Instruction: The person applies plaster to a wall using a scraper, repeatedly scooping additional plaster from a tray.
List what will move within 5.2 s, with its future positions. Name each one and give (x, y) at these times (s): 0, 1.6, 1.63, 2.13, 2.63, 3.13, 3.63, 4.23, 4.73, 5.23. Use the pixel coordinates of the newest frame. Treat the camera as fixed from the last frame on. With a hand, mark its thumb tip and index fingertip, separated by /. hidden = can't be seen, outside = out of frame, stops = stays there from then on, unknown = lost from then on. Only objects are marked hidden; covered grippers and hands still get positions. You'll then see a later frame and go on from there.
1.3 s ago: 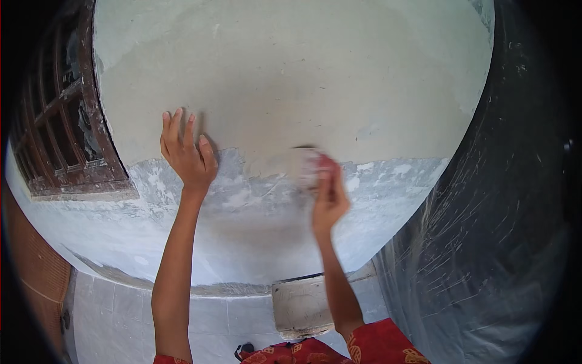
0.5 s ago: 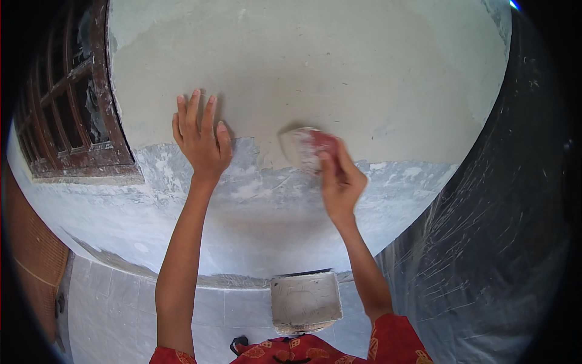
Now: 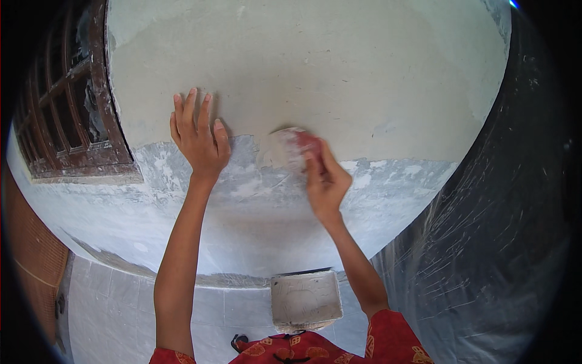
red plaster scraper: (296, 148) (405, 152) (398, 151) (386, 160) (375, 154) (328, 144) (276, 166) (285, 155) (342, 143) (386, 157)
right hand: (321, 152)/(332, 134) (417, 161)/(421, 149) (405, 159)/(409, 146) (393, 168)/(401, 158) (381, 163)/(392, 152) (350, 151)/(361, 136) (300, 172)/(306, 155) (305, 165)/(313, 149) (356, 149)/(368, 137) (390, 160)/(400, 152)

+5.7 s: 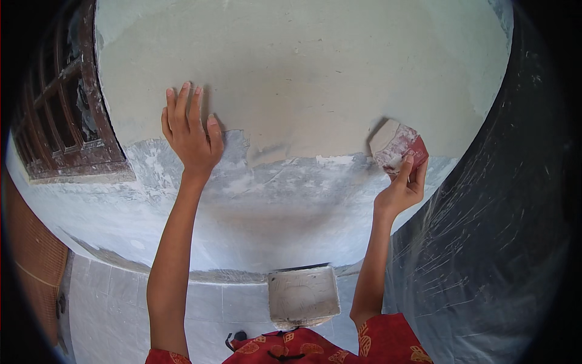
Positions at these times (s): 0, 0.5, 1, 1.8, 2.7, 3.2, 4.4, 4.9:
red plaster scraper: (398, 147) (354, 130) (306, 126) (363, 117) (304, 130) (343, 147) (354, 256) (347, 302)
right hand: (399, 152)/(409, 143) (369, 136)/(380, 121) (331, 130)/(343, 112) (375, 122)/(388, 109) (329, 135)/(342, 117) (355, 150)/(366, 137) (367, 262)/(372, 246) (354, 302)/(357, 295)

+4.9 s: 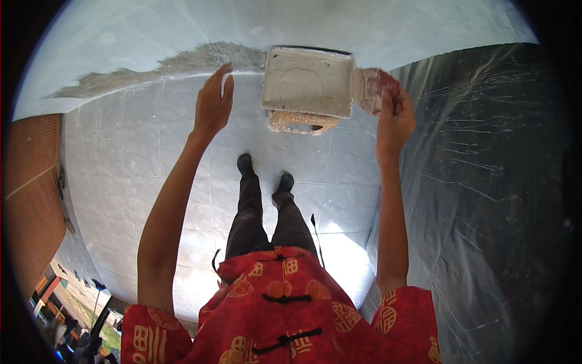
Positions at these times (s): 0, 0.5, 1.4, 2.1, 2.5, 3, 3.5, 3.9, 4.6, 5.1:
red plaster scraper: (376, 91) (316, 105) (281, 76) (275, 105) (273, 105) (283, 101) (298, 27) hidden hidden hidden
left hand: (230, 79)/(229, 65) (254, 123)/(252, 118) (264, 110)/(262, 109) (264, 110)/(264, 110) (265, 114)/(263, 112) (259, 112)/(258, 110) (217, 38)/(216, 30) unknown
right hand: (387, 94)/(391, 86) (324, 106)/(322, 101) (286, 77)/(283, 73) (283, 104)/(276, 100) (279, 102)/(274, 99) (285, 95)/(284, 90) (313, 20)/(307, 15) unknown

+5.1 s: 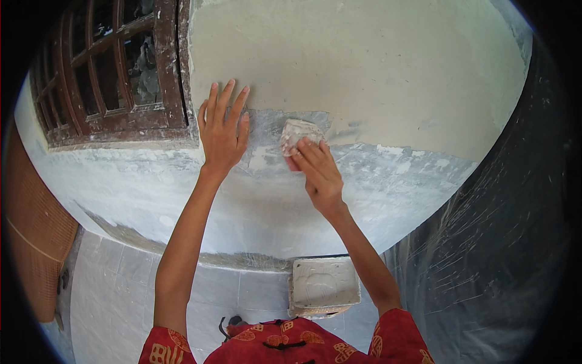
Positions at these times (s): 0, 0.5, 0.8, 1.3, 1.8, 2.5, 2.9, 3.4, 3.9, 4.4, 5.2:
red plaster scraper: (301, 143) (294, 134) (291, 154) (321, 127) (346, 128) (321, 131) (303, 127) (347, 129) (342, 136) (317, 132) (324, 143)
left hand: (244, 115)/(244, 88) (239, 114)/(247, 96) (239, 113)/(247, 95) (245, 98)/(247, 75) (240, 100)/(237, 76) (237, 98)/(236, 75) unknown
right hand: (305, 163)/(297, 149) (286, 157)/(277, 146) (289, 175)/(280, 165) (333, 137)/(350, 118) (347, 135)/(366, 119) (332, 140)/(347, 123) (315, 134)/(329, 116) (348, 134)/(362, 120) (346, 141)/(361, 128) (337, 141)/(349, 124) (335, 149)/(348, 134)

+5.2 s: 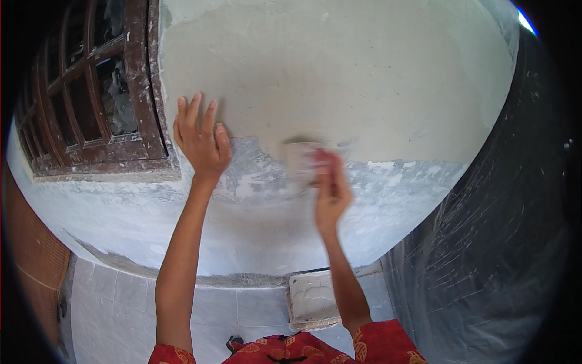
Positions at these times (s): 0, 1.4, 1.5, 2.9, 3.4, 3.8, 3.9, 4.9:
red plaster scraper: (312, 165) (292, 144) (285, 146) (285, 149) (298, 141) (279, 148) (295, 135) (351, 126)
right hand: (324, 171)/(337, 153) (311, 146)/(316, 121) (310, 144)/(314, 119) (310, 151)/(312, 129) (320, 145)/(322, 123) (303, 145)/(307, 122) (319, 133)/(326, 113) (368, 130)/(378, 116)

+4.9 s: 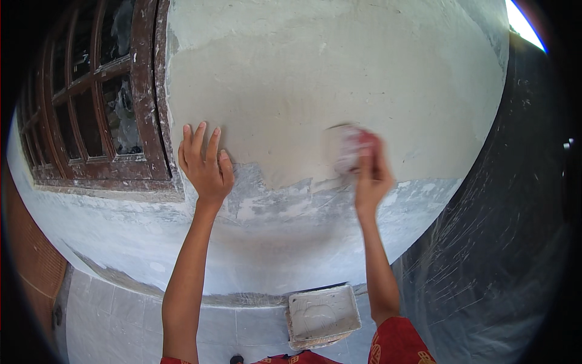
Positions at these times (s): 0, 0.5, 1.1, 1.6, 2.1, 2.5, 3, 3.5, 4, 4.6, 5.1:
red plaster scraper: (352, 150) (342, 144) (372, 134) (353, 149) (326, 163) (391, 158) (396, 161) (391, 155) (362, 159) (369, 258) (364, 309)
right hand: (368, 153)/(378, 140) (354, 145)/(363, 130) (375, 141)/(384, 125) (363, 154)/(372, 137) (344, 166)/(351, 150) (393, 162)/(403, 153) (401, 166)/(412, 159) (399, 161)/(409, 153) (381, 165)/(390, 152) (382, 260)/(385, 247) (370, 308)/(373, 301)

